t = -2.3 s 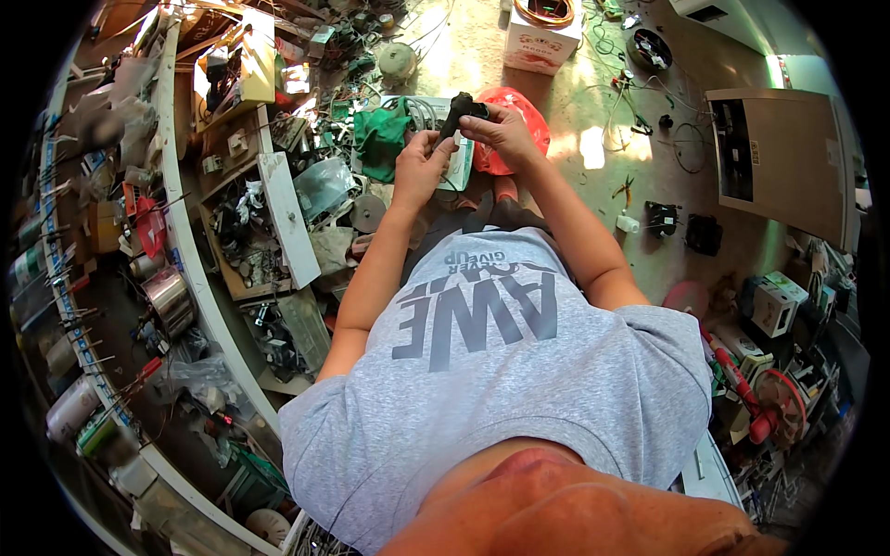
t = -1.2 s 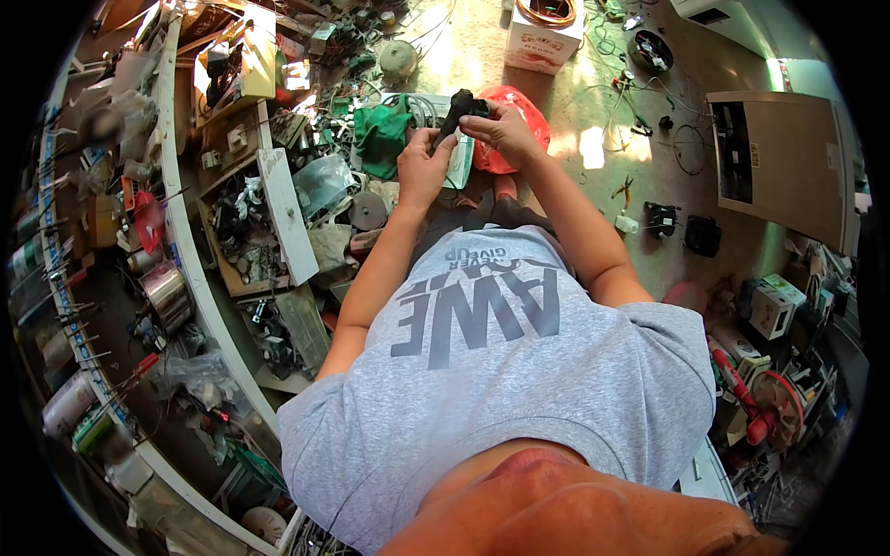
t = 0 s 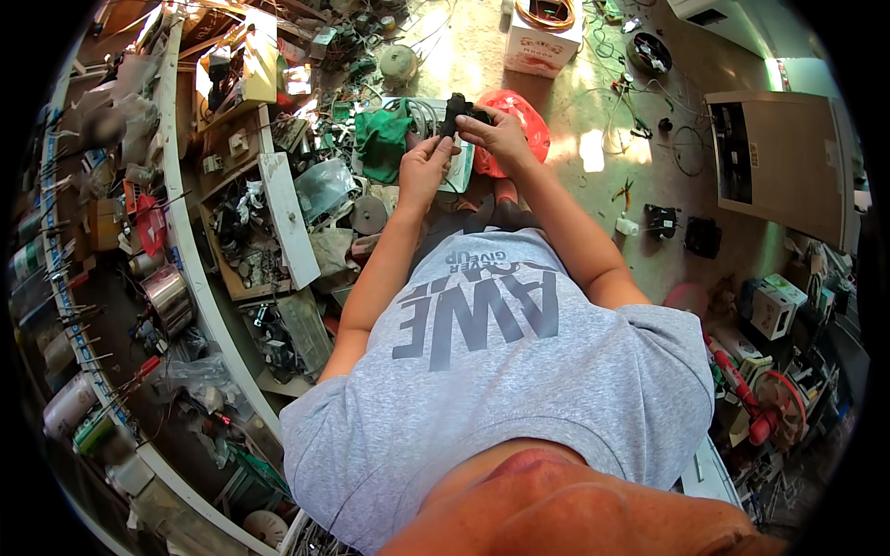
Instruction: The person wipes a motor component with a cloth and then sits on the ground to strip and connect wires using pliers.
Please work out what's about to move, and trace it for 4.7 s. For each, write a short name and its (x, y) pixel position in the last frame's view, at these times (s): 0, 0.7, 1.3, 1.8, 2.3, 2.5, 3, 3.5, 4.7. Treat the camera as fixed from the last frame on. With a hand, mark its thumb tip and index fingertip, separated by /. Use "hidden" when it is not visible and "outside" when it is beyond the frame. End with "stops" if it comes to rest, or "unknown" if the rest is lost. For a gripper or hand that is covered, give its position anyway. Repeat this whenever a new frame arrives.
black-handled screwdriver: (448, 132) (455, 135) (435, 144) (442, 159) (437, 148) (445, 146) (448, 135) (446, 134) (442, 129)
strip of black tape: (478, 115) (480, 114) (498, 129) (510, 136) hidden hidden hidden hidden hidden
left hand: (449, 140)/(455, 143) (452, 142)/(463, 148) (423, 137)/(442, 143) (431, 150)/(453, 157) (425, 143)/(453, 150) (433, 141)/(458, 148) (444, 143)/(445, 133) (449, 146)/(440, 129) (452, 138)/(444, 130)
right hand: (462, 119)/(461, 110) (466, 120)/(462, 114) (499, 132)/(492, 120) (523, 135)/(516, 139) (482, 125)/(473, 129) (478, 112)/(469, 116) (493, 110)/(487, 100) (468, 125)/(462, 123) (477, 119)/(473, 115)

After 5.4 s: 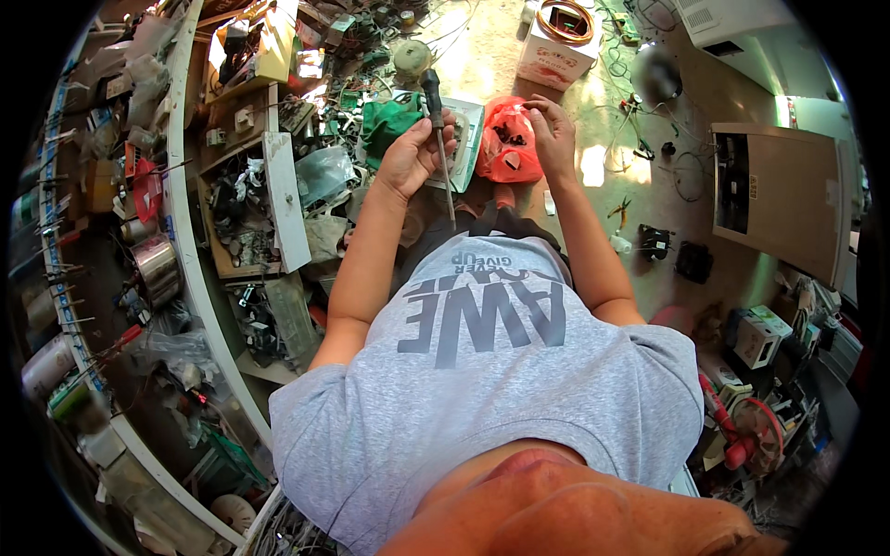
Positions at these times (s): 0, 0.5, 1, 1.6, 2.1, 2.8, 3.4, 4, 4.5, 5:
black-handled screwdriver: (439, 133) (415, 133) (348, 212) (323, 240) (299, 225) (508, 68) (573, 98) (583, 121) (585, 150) (591, 134)
green cloth: (388, 125) (388, 125) (388, 125) (379, 138) (356, 130) (535, 121) (601, 123) (614, 153) (609, 137) (606, 127)
left hand: (426, 119)/(445, 114) (400, 126)/(414, 116) (338, 208)/(343, 200) (317, 239)/(322, 232) (302, 219)/(308, 218) (513, 91)/(501, 82) (579, 119)/(568, 109) (578, 131)/(572, 126) (579, 155)/(580, 164) (573, 153)/(578, 155)
right hand: (537, 115)/(532, 111) (530, 117)/(523, 128) (526, 119)/(521, 115) (421, 125)/(418, 105) (409, 117)/(402, 100) (584, 122)/(584, 87) (623, 118)/(609, 114) (594, 121)/(602, 104) (619, 120)/(613, 115) (620, 123)/(606, 108)

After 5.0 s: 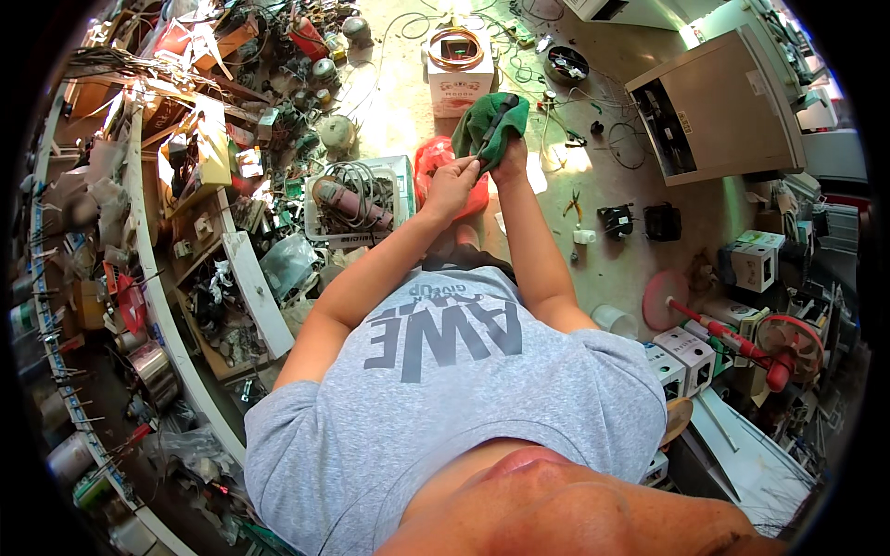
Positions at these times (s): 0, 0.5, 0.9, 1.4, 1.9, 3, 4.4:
green cloth: (491, 125) (489, 135) (488, 137) (487, 143) (491, 141) (491, 146) (468, 149)
left hand: (477, 162)/(485, 163) (473, 168)/(476, 163) (473, 171)/(479, 166) (470, 177)/(482, 185) (468, 170)/(477, 181) (462, 170)/(477, 180) (482, 198)/(486, 211)
right hand: (512, 117)/(495, 110) (510, 117)/(494, 113) (511, 109)/(492, 111) (509, 120)/(491, 123) (506, 126)/(493, 126) (512, 125)/(492, 120) (500, 121)/(485, 125)

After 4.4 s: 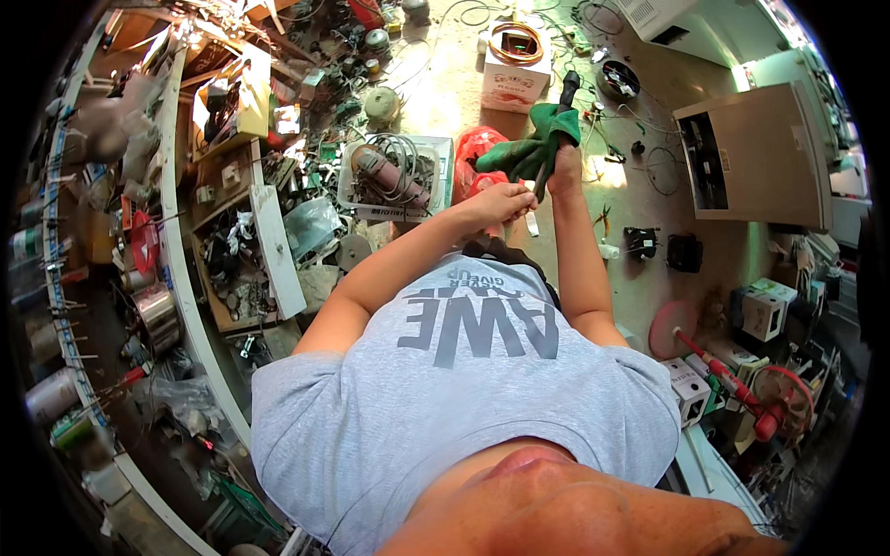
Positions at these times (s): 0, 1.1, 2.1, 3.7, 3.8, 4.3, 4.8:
black-handled screwdriver: (555, 132) (433, 28) (493, 135) (332, 95) (259, 110) (165, 182) (167, 184)
green cloth: (535, 145) (539, 181) (543, 171) (451, 153) (470, 152) (476, 140) (467, 152)
left hand: (531, 195)/(532, 208) (439, 49)/(451, 50) (486, 144)/(487, 135) (343, 94)/(356, 94) (273, 104)/(275, 104) (169, 163)/(169, 167) (166, 177)/(170, 172)
right hand: (560, 124)/(544, 125) (550, 165)/(544, 157) (552, 125)/(539, 131) (475, 125)/(476, 119) (500, 127)/(504, 117) (491, 122)/(495, 112) (489, 126)/(495, 119)

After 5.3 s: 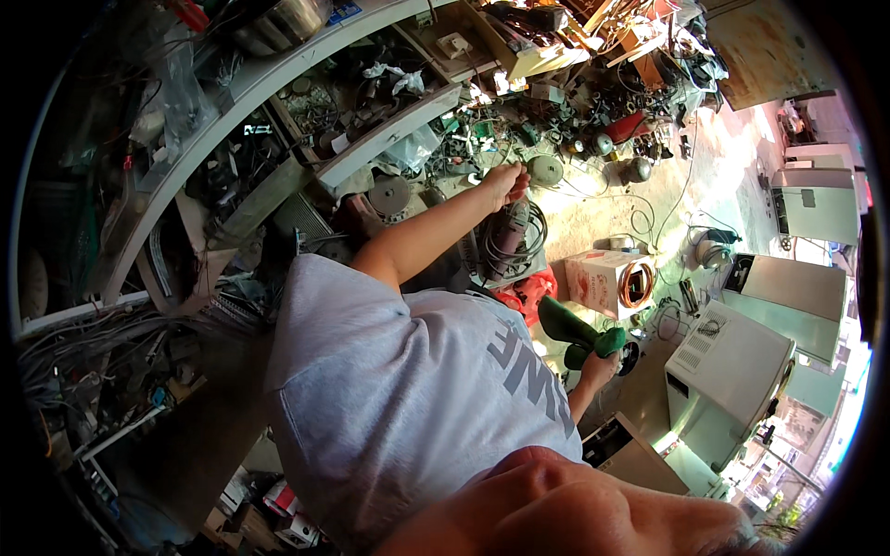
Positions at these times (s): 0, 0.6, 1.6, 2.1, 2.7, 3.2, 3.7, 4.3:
green cloth: (581, 335) (550, 317) (338, 242) (312, 202) (336, 173) stops
left hand: (519, 160)/(524, 172) (489, 325)/(493, 275) (326, 246)/(329, 250) (322, 211)/(296, 200) (347, 188)/(333, 164) stops
right hand: (600, 346)/(611, 343) (565, 319)/(565, 297) (345, 282)/(333, 264) (381, 224)/(384, 222) (375, 107)/(368, 101) (359, 100)/(357, 97) (409, 96)/(416, 83) (410, 98)/(405, 97)

